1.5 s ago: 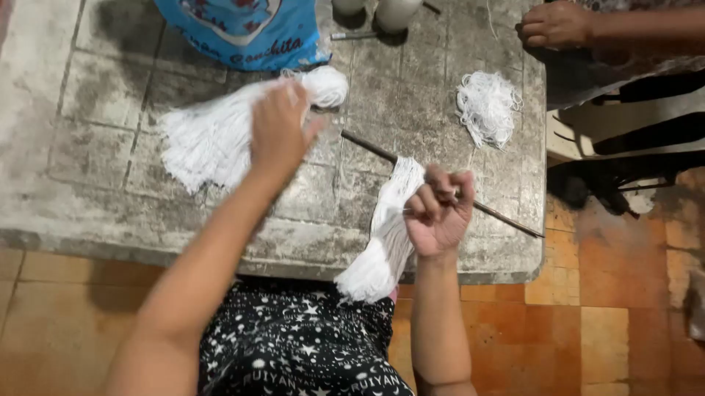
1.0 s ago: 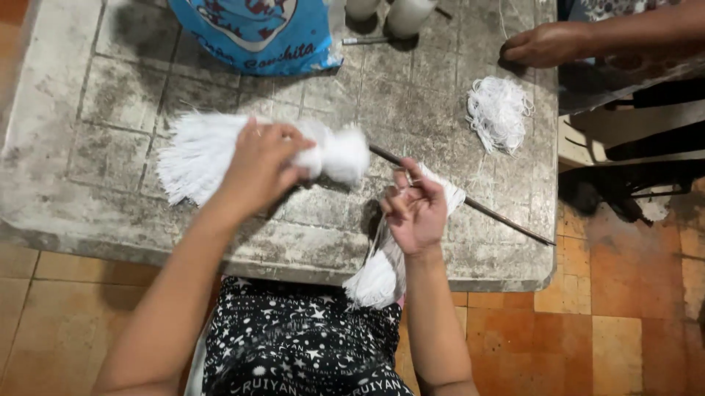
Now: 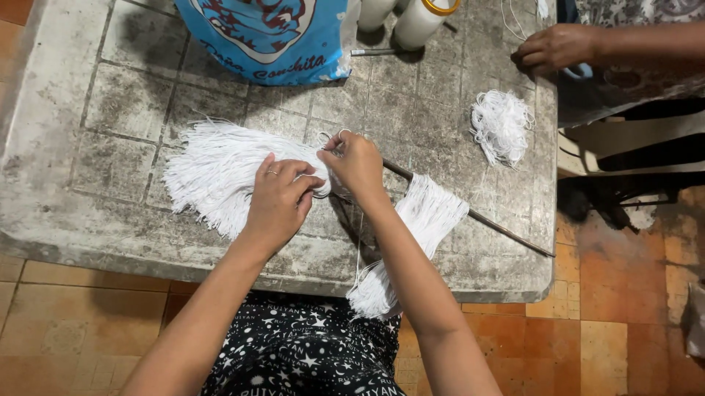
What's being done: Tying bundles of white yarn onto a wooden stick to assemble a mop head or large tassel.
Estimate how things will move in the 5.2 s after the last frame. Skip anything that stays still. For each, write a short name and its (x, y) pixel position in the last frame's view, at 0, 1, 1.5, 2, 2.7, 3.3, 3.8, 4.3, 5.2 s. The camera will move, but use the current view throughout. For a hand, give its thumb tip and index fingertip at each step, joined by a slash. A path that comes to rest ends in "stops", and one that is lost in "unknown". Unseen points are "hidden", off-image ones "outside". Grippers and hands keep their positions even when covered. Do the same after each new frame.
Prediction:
large knotted bundle of white yarn: (248, 173) (248, 172) (254, 172) (256, 175) (266, 177) (257, 177) (240, 156) stops
thin strands of white yarn: (361, 215) (363, 214) (365, 211) (380, 193) (382, 168) (381, 214) (399, 203) (392, 196) (319, 183)
left hand: (311, 194)/(319, 185) (314, 193)/(321, 185) (324, 196)/(323, 184) (329, 192)/(326, 184) (356, 156)/(352, 156) (337, 191)/(345, 180) (358, 146)/(376, 141) (318, 198)/(325, 190) (298, 189)/(288, 191)
right hand: (321, 157)/(329, 152) (328, 157)/(332, 153) (332, 155)/(338, 153) (354, 144)/(355, 142) (369, 151)/(374, 147) (370, 187)/(372, 186) (415, 239)/(427, 245) (470, 189)/(471, 192) (326, 193)/(332, 189)

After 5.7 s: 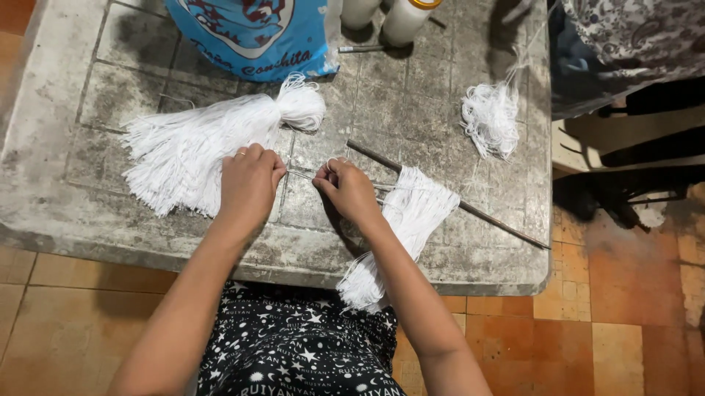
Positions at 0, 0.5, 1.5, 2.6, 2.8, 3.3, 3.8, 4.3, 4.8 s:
thin strands of white yarn: (306, 173) (334, 180) (369, 186) (378, 200) (364, 196) (360, 214) (378, 202) stops
left hand: (286, 175)/(278, 174) (318, 172)/(319, 176) (277, 171)/(277, 173) (365, 220)/(363, 147) (347, 199)/(352, 197) (365, 211)/(360, 203) (374, 247)/(369, 247) (371, 199)/(366, 198) (375, 215)/(368, 205)
right hand: (314, 185)/(320, 181) (331, 193)/(337, 193) (483, 185)/(474, 186) (365, 207)/(368, 208) (364, 204)/(370, 199) (367, 219)/(372, 211) (382, 190)/(383, 187) (378, 204)/(375, 205) (386, 198)/(380, 200)

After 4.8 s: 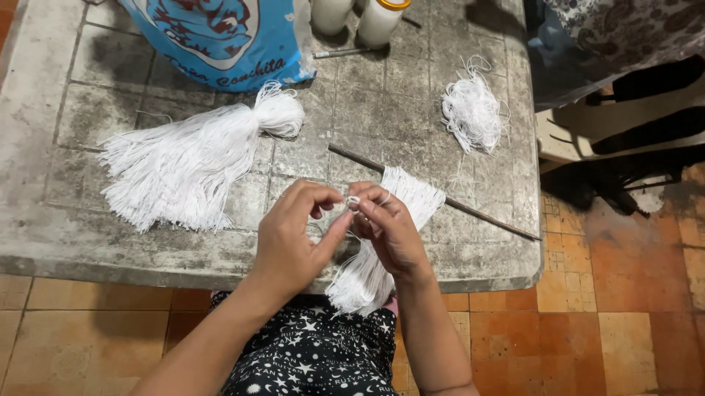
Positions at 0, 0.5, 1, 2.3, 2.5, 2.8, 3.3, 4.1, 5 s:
large knotted bundle of white yarn: (197, 155) (197, 155) (197, 155) (191, 153) (208, 169) (204, 172) (200, 173) (188, 155) (188, 155)
thin strands of white yarn: (350, 202) (338, 204) (331, 197) (354, 193) (348, 196) (344, 200) (327, 199) (334, 190) (353, 183)
left hand: (347, 214)/(341, 205) (327, 201)/(317, 201) (316, 188)/(308, 174) (273, 138)/(252, 102) (285, 182)/(289, 157) (282, 192)/(291, 171) (281, 190)/(290, 170) (328, 161)/(354, 150) (288, 197)/(286, 190)
right hand: (360, 198)/(355, 200) (351, 202)/(343, 204) (340, 200)/(342, 195) (379, 144)/(358, 148) (355, 145)/(344, 146) (321, 151)/(324, 143) (285, 143)/(290, 143) (333, 180)/(340, 178) (421, 181)/(422, 183)

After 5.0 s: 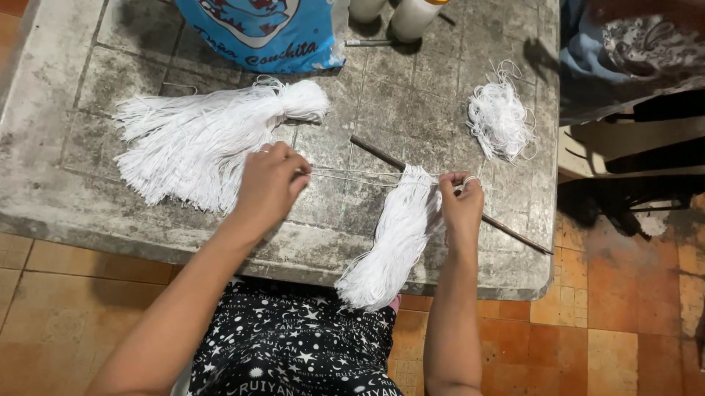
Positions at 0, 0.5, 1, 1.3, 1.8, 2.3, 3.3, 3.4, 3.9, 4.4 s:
thin strands of white yarn: (372, 177) (370, 184) (375, 187) (370, 180) (364, 183) (337, 191) (329, 184) (333, 188) (356, 211) (384, 215)
left hand: (305, 185)/(305, 177) (280, 203)/(274, 202) (304, 190)/(298, 189) (283, 186)/(277, 187) (286, 195)/(277, 194) (334, 183)/(331, 178) (318, 189)/(309, 185) (320, 195)/(325, 201) (359, 214)/(362, 206) (369, 242)/(369, 241)
right hand: (441, 182)/(442, 184) (461, 183)/(464, 186) (458, 181)/(462, 181) (460, 178)/(468, 175) (435, 180)/(442, 176) (326, 206)/(330, 199) (326, 186)/(330, 179) (322, 184)/(324, 171) (373, 211)/(372, 207) (374, 198)/(385, 189)

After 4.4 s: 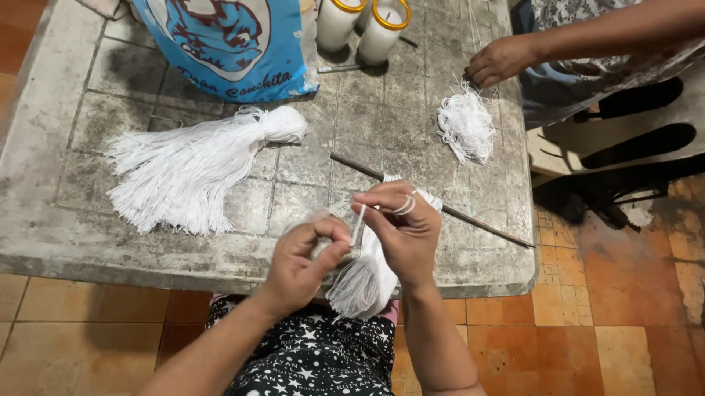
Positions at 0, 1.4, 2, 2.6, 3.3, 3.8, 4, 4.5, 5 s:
large knotted bundle of white yarn: (198, 161) (198, 161) (198, 161) (198, 161) (198, 161) (198, 161) (198, 161) (197, 163) (203, 183)
thin strands of white yarn: (359, 222) (355, 222) (357, 218) (346, 221) (353, 218) (327, 207) (328, 199) (337, 207) (312, 213)
left hand: (348, 249)/(348, 248) (350, 216)/(350, 221) (349, 219)/(350, 221) (324, 206)/(336, 216) (338, 219)/(338, 228) (309, 192)/(324, 202) (332, 224)/(330, 236) (270, 155)/(255, 127) (275, 197)/(279, 173)
right hand: (348, 208)/(357, 198) (347, 227)/(354, 225) (369, 214)/(364, 222) (355, 218)/(354, 225) (357, 217)/(345, 209) (323, 223)/(311, 215) (348, 170)/(308, 154) (364, 172)/(351, 175) (286, 171)/(289, 160)

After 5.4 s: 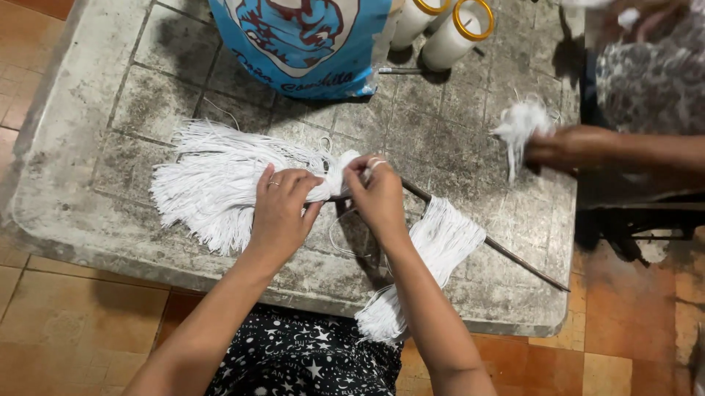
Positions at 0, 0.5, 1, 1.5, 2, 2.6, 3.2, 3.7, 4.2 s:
thin strands of white yarn: (352, 233) (353, 230) (374, 224) (431, 257) (408, 240) (389, 212) (387, 211) (386, 210) (412, 243)
left hand: (321, 207)/(322, 183) (323, 206)/(321, 184) (328, 198)/(322, 183) (384, 193)/(401, 195) (369, 227)/(368, 244) (315, 198)/(318, 191) (314, 189)/(306, 185) (310, 190)/(304, 187) (374, 239)/(365, 234)
right hand: (342, 176)/(346, 173) (324, 177)/(331, 173) (383, 181)/(379, 181) (435, 253)/(425, 254) (454, 242)/(455, 221) (463, 235)/(463, 221) (474, 235)/(473, 223) (466, 233)/(464, 223) (402, 259)/(430, 272)

